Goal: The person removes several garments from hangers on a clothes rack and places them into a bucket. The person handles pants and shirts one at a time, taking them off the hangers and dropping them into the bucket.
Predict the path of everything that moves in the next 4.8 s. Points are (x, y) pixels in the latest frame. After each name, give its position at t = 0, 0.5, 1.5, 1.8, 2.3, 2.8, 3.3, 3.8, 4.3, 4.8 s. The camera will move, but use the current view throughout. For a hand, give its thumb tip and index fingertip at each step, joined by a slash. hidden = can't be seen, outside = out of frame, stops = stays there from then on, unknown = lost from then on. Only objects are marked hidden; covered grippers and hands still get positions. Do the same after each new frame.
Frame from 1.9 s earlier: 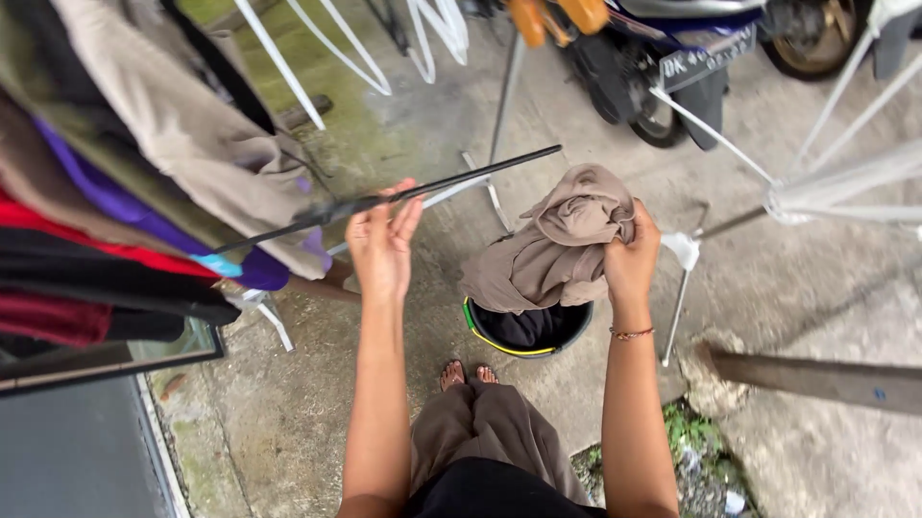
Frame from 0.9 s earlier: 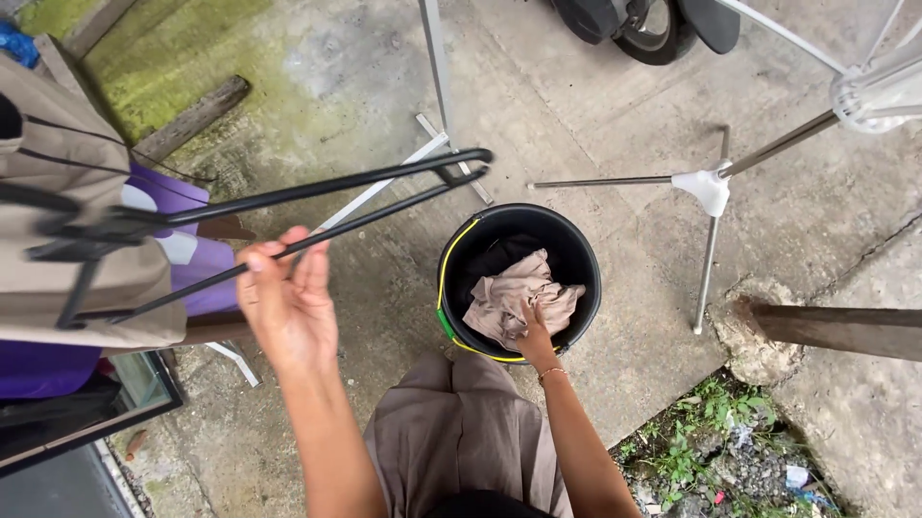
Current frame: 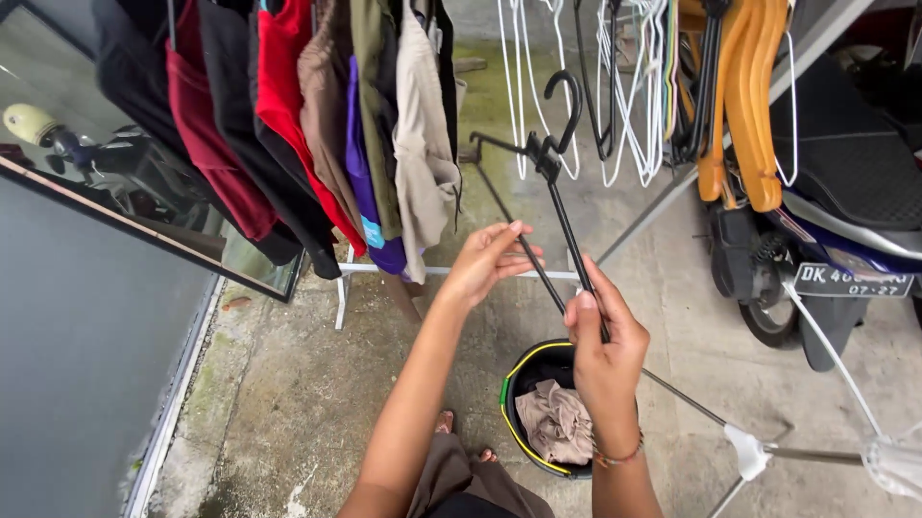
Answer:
black plastic hanger: (545, 209) (486, 68) (472, 44) (461, 61) stops
beige shorts with black waistband: (424, 151) (424, 151) (424, 151) (424, 151) (402, 87) (402, 72) (402, 128) (391, 236) (448, 320) (567, 291)
black plastic hanger: hidden outside outside outside outside outside (413, 53) (413, 168) (487, 250) (589, 245)
left hand: (520, 224)/(532, 231) (447, 172)/(455, 161) (419, 123)/(431, 113) (389, 122)/(400, 110) (381, 120)/(378, 92) (388, 125)/(387, 96) (428, 119)/(421, 110) (395, 214)/(412, 191) (441, 300)/(463, 278) (493, 268)/(456, 217)
right hand: (586, 298)/(584, 259) (493, 128)/(490, 99) (465, 93)/(470, 57) (394, 104)/(412, 70) (434, 90)/(437, 72) (440, 56)/(442, 40) (419, 160)/(424, 133) (454, 202)/(456, 189) (515, 244)/(514, 235) (628, 251)/(635, 249)

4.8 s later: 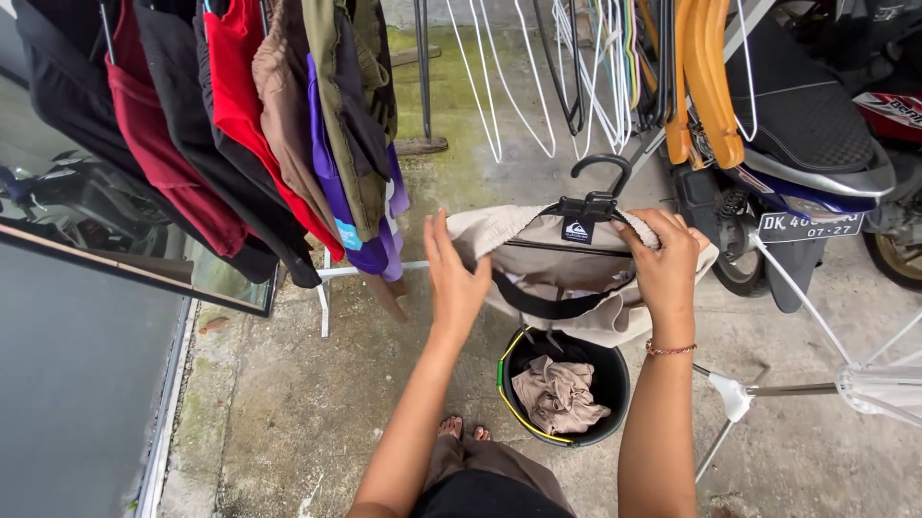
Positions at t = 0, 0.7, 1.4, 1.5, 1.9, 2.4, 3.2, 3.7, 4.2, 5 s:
beige shorts with black waistband: (562, 270) (532, 287) (521, 275) (519, 277) (548, 306) (566, 317) (633, 371) (589, 374) (562, 388) (546, 385)
black plastic hanger: (576, 223) (562, 229) (563, 246) (561, 245) (556, 241) (537, 258) (604, 293) (590, 313) (544, 317) (532, 311)
left hand: (485, 257)/(442, 211) (449, 234)/(455, 230) (447, 228)/(444, 222) (455, 232)/(457, 217) (443, 238)/(451, 197) (474, 254)/(486, 238) (533, 285)/(546, 278) (536, 312)/(545, 307) (509, 320)/(515, 318) (481, 296)/(493, 299)
right hand: (614, 224)/(621, 221) (602, 229)/(600, 218) (611, 247)/(611, 236) (608, 245)/(608, 234) (596, 239)/(596, 226) (632, 259)/(633, 242) (685, 344)/(691, 334) (613, 375)/(615, 366) (528, 399)/(535, 384) (665, 349)/(633, 336)

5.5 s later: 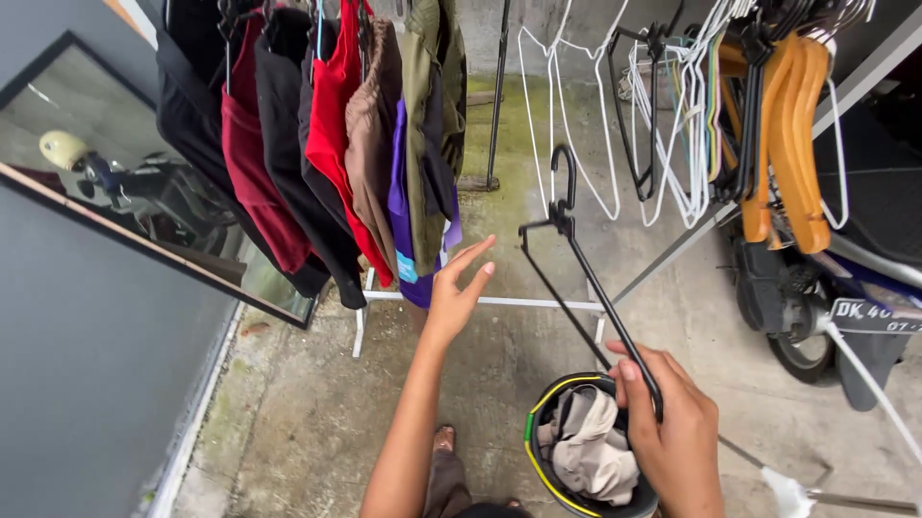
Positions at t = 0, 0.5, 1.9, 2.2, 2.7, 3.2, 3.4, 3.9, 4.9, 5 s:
black plastic hanger: (579, 281) (550, 179) (506, 108) stops
olive green shorts: (429, 129) (429, 129) (429, 129) (429, 129) (432, 103) (431, 106) (430, 109) (434, 105) (433, 231) (427, 237)
left hand: (492, 264)/(496, 238) (441, 206)/(449, 183) (418, 191)/(429, 172) (404, 195)/(412, 189) (391, 192)/(388, 163) (396, 187)/(392, 153) (409, 189)/(410, 158) (409, 180)/(410, 145) (419, 235)/(423, 201) (409, 246)/(413, 214)
right hand: (630, 364)/(610, 346) (553, 240)/(542, 234) (501, 150)/(511, 123) (403, 166)/(429, 133) (417, 147)/(435, 137) (422, 139)/(432, 121) (390, 124)/(425, 112) (439, 83)/(439, 98) (404, 277)/(420, 244) (384, 304)/(408, 249)

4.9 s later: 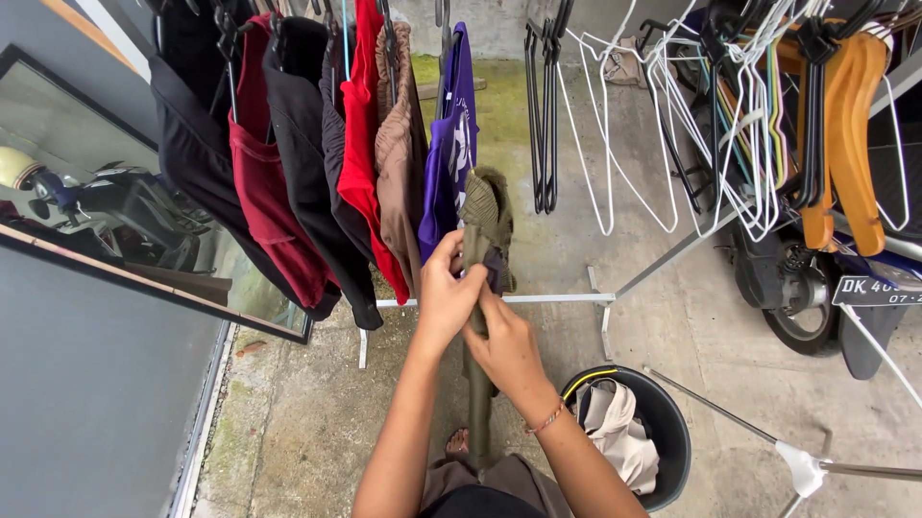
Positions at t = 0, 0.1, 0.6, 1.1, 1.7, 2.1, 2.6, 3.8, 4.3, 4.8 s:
olive green shorts: (484, 259) (481, 267) (510, 365) (605, 365) (620, 353) (616, 353) (614, 351) (661, 369) (654, 355) (706, 390)
yellow-green wire hanger: hidden (454, 178) (557, 315) (627, 318) (645, 308) (656, 304) (660, 325) (649, 339) (659, 351) (640, 340)
left hand: (477, 268)/(477, 229) (466, 281)/(466, 244) (474, 379)/(503, 356) (605, 343)/(554, 297) (531, 302)/(524, 284) (524, 308)/(520, 295) (536, 318)/(537, 311) (544, 322)/(579, 308) (599, 348)/(618, 344) (555, 344)/(566, 345)
right hand: (462, 314)/(474, 276) (448, 349)/(468, 285) (573, 341)/(569, 309) (652, 317)/(646, 311) (676, 327)/(676, 318) (699, 324)/(702, 313) (718, 319)/(719, 310) (723, 319)/(723, 309) (721, 335)/(720, 325) (849, 361)/(841, 348)

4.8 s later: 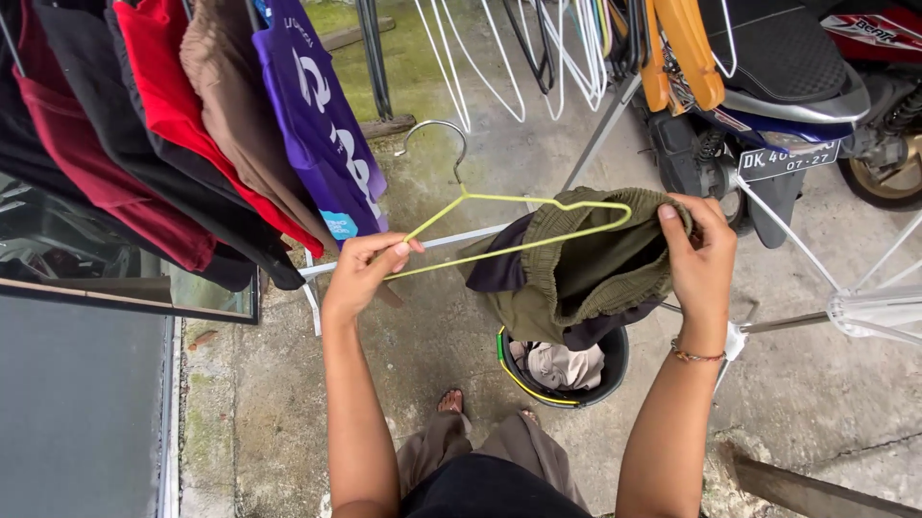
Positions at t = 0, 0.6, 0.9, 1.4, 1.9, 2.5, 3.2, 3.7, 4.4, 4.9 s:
olive green shorts: (583, 270) (625, 280) (586, 326) (541, 357) stops
yellow-green wire hanger: (490, 227) (639, 243) (630, 265) (592, 292) (665, 318) (585, 300) outside outside outside outside
left hand: (409, 248)/(421, 246) (516, 286)/(525, 283) (525, 307)/(533, 304) (517, 322)/(522, 321) (533, 339)/(544, 335) (445, 275)/(426, 249) (354, 152)/(325, 109) (364, 122)/(341, 67) (352, 117)/(341, 61) (335, 129)/(321, 85)
right hand: (668, 206)/(661, 195) (688, 264)/(682, 260) (618, 313)/(615, 306) (571, 368)/(576, 348) (783, 259)/(703, 231) (637, 274)/(605, 264) (425, 116)/(403, 83) (373, 69)/(351, 33) (366, 51)/(346, 21) (360, 61)/(341, 30)

